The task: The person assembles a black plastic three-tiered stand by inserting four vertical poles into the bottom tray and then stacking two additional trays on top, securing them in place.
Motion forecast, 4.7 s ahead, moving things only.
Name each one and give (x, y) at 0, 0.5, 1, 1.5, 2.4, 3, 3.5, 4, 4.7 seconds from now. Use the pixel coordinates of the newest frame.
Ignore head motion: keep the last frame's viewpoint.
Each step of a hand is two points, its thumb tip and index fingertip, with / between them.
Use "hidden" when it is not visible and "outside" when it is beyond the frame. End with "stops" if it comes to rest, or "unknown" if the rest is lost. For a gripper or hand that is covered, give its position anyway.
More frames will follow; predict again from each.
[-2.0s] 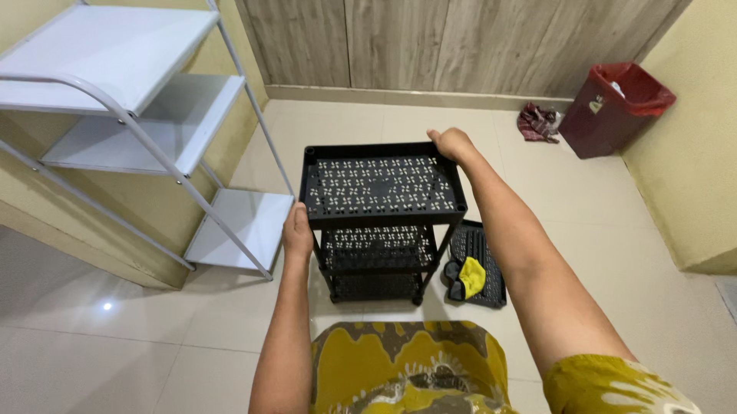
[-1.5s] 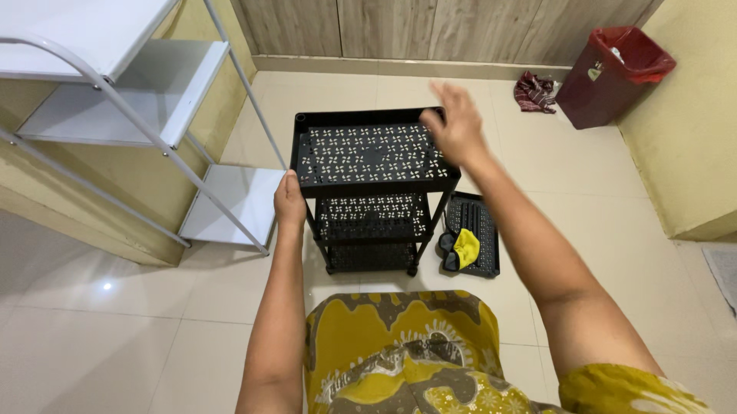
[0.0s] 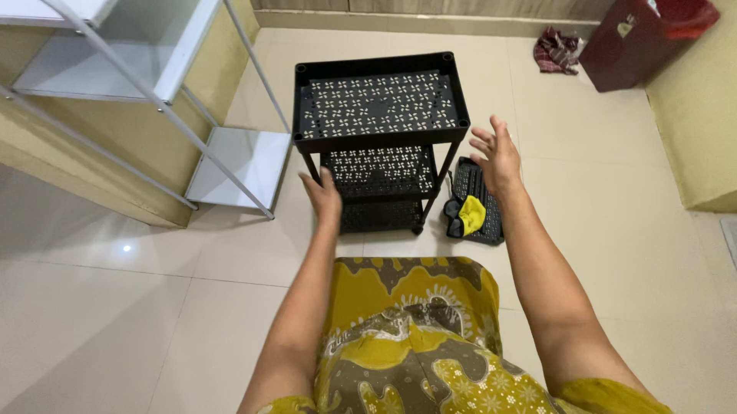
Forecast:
black perforated plastic tray: (380, 103) (380, 103) (379, 108) (382, 102) (368, 97) (357, 74) (372, 50) (387, 13) outside
black plastic tiered stand: (378, 175) (376, 174) (369, 177) (380, 169) (384, 164) (395, 167) (407, 149) (416, 129) (423, 89)
left hand: (324, 167)/(299, 171) (407, 205)/(405, 184) (398, 201)/(404, 192) (382, 195)/(376, 195) (397, 186)/(392, 185) (377, 174)/(395, 159) (382, 146)/(395, 112) (386, 129)/(411, 96) (373, 92)/(379, 90)
right hand: (501, 124)/(490, 119) (480, 211)/(478, 205) (391, 155)/(401, 133) (419, 138)/(413, 124) (449, 205)/(457, 182) (433, 177)/(434, 174) (456, 151)/(453, 152) (468, 142)/(469, 146) (411, 178)/(410, 163)

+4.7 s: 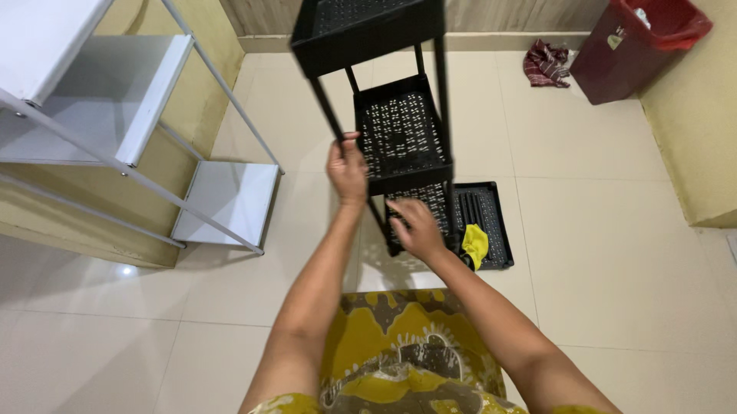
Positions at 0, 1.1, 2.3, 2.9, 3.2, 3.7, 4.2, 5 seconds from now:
black perforated plastic tray: (368, 25) (265, 29) (402, 139) (383, 141) (392, 143) (371, 137) stops
black plastic tiered stand: (401, 136) (380, 148) (391, 239) (375, 256) (380, 254) (356, 241) (339, 235) (362, 228)
left hand: (349, 141)/(357, 136) (256, 147)/(280, 132) (366, 217)/(372, 209) (359, 206)/(354, 189) (360, 189)/(360, 183) (334, 203)/(321, 205) (369, 213)/(377, 206) (305, 202)/(301, 200)
right hand: (397, 222)/(394, 208) (397, 195)/(392, 160) (429, 189)/(423, 200) (350, 210)/(332, 196) (357, 207)/(333, 194) (402, 214)/(404, 199) (349, 217)/(364, 209) (427, 187)/(440, 175)

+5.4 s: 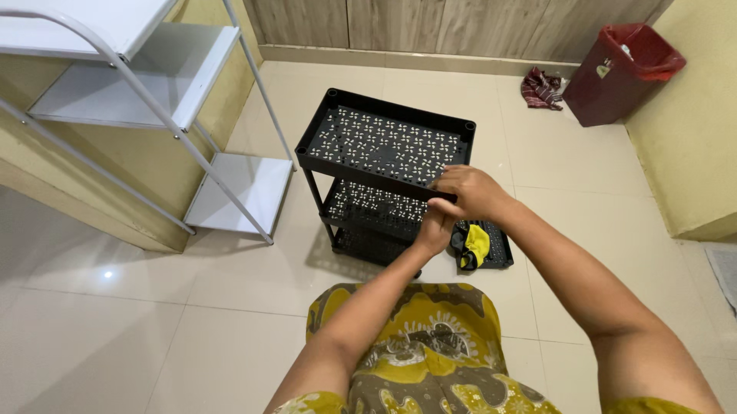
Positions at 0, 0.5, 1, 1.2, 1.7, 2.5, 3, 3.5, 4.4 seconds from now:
black perforated plastic tray: (388, 144) (381, 141) (380, 146) (380, 149) (368, 157) (374, 158) (377, 144) (391, 132) (406, 147)
black plastic tiered stand: (380, 210) (375, 208) (373, 209) (372, 215) (363, 218) (376, 227) stops
left hand: (458, 207)/(458, 210) (448, 209)/(450, 205) (444, 216)/(444, 204) (421, 205)/(418, 202) (433, 175)/(431, 167) (314, 204)/(298, 195) (281, 150)/(278, 138) (333, 138)/(285, 118) (309, 129)/(329, 138)
right hand: (428, 204)/(437, 193) (432, 187)/(435, 179) (461, 141)/(461, 138) (463, 145)/(456, 139) (450, 143)/(445, 136) (452, 130)/(442, 120) (460, 135)/(450, 131) (479, 147)/(463, 136) (498, 113)/(479, 114)

